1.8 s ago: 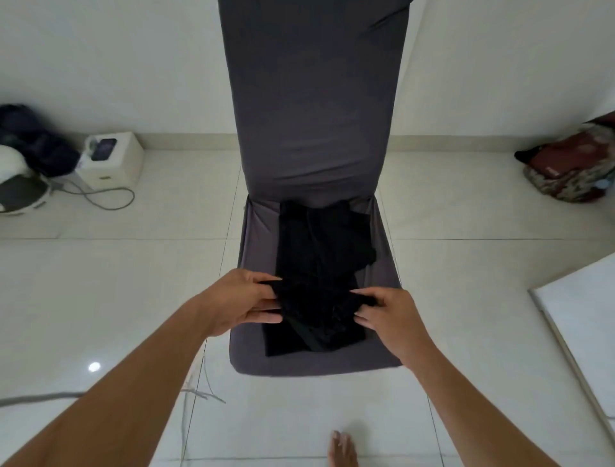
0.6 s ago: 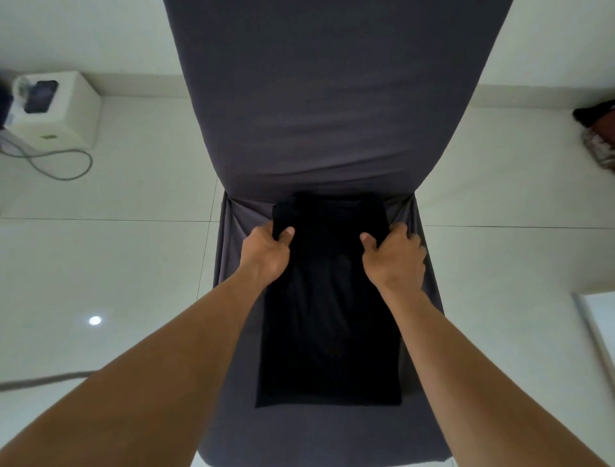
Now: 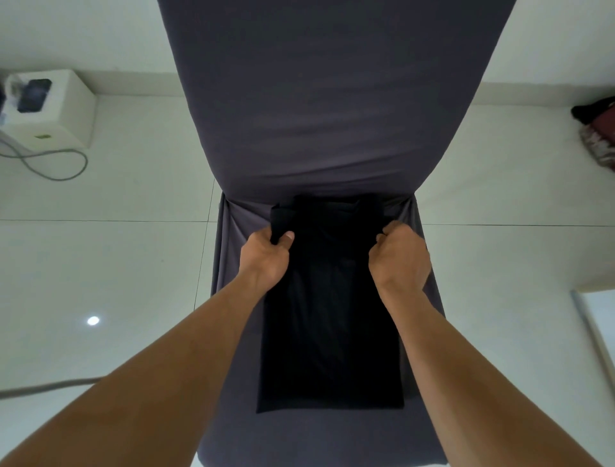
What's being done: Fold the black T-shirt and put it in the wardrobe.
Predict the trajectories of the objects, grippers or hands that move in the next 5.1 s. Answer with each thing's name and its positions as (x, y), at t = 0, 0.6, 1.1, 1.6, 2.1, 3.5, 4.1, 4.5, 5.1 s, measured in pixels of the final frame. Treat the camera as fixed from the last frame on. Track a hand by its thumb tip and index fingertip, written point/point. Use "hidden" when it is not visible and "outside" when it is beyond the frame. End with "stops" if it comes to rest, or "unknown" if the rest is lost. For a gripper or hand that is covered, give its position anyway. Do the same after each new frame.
black T-shirt with white lettering: (330, 306) (331, 306) (330, 301) (333, 303) (477, 193) hidden hidden hidden hidden
left hand: (288, 227)/(288, 230) (274, 224)/(270, 229) (307, 229)/(313, 236) (403, 177)/(375, 202) unknown
right hand: (389, 239)/(384, 243) (377, 239)/(373, 237) (342, 230)/(351, 223) (372, 244)/(352, 203) outside unknown

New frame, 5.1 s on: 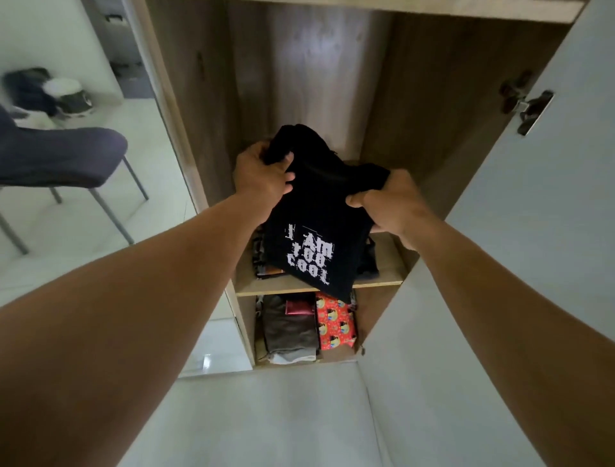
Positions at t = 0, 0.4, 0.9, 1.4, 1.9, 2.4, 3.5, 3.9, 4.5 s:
black T-shirt with white lettering: (317, 214) (292, 186) (330, 238) (316, 242) (318, 228) (318, 232) (321, 234) (303, 282) (303, 282)
left hand: (290, 156)/(284, 149) (278, 119)/(269, 119) (323, 214)/(317, 196) (269, 235)/(253, 232) (264, 208)/(253, 191) (262, 216)/(253, 211) (296, 232)/(295, 212) (373, 119)/(378, 84) unknown
right hand: (344, 200)/(352, 192) (311, 176)/(318, 166) (351, 241)/(358, 237) (348, 207)/(349, 221) (350, 212)/(350, 209) (356, 227)/(352, 226) (351, 232)/(363, 218) (520, 204)/(512, 148) unknown

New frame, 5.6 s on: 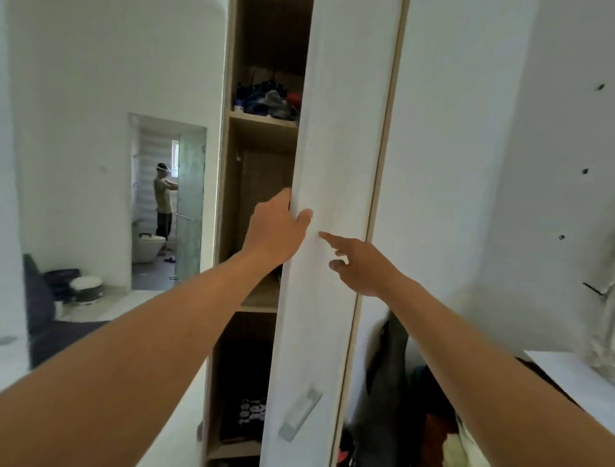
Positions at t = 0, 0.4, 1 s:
white wardrobe door: (332, 223) (301, 232) (302, 219)
left hand: (311, 205)/(303, 194) (243, 214)/(246, 172) (248, 221)/(236, 192)
right hand: (335, 259)/(319, 230) (286, 243)/(288, 206) (290, 240)/(283, 206)

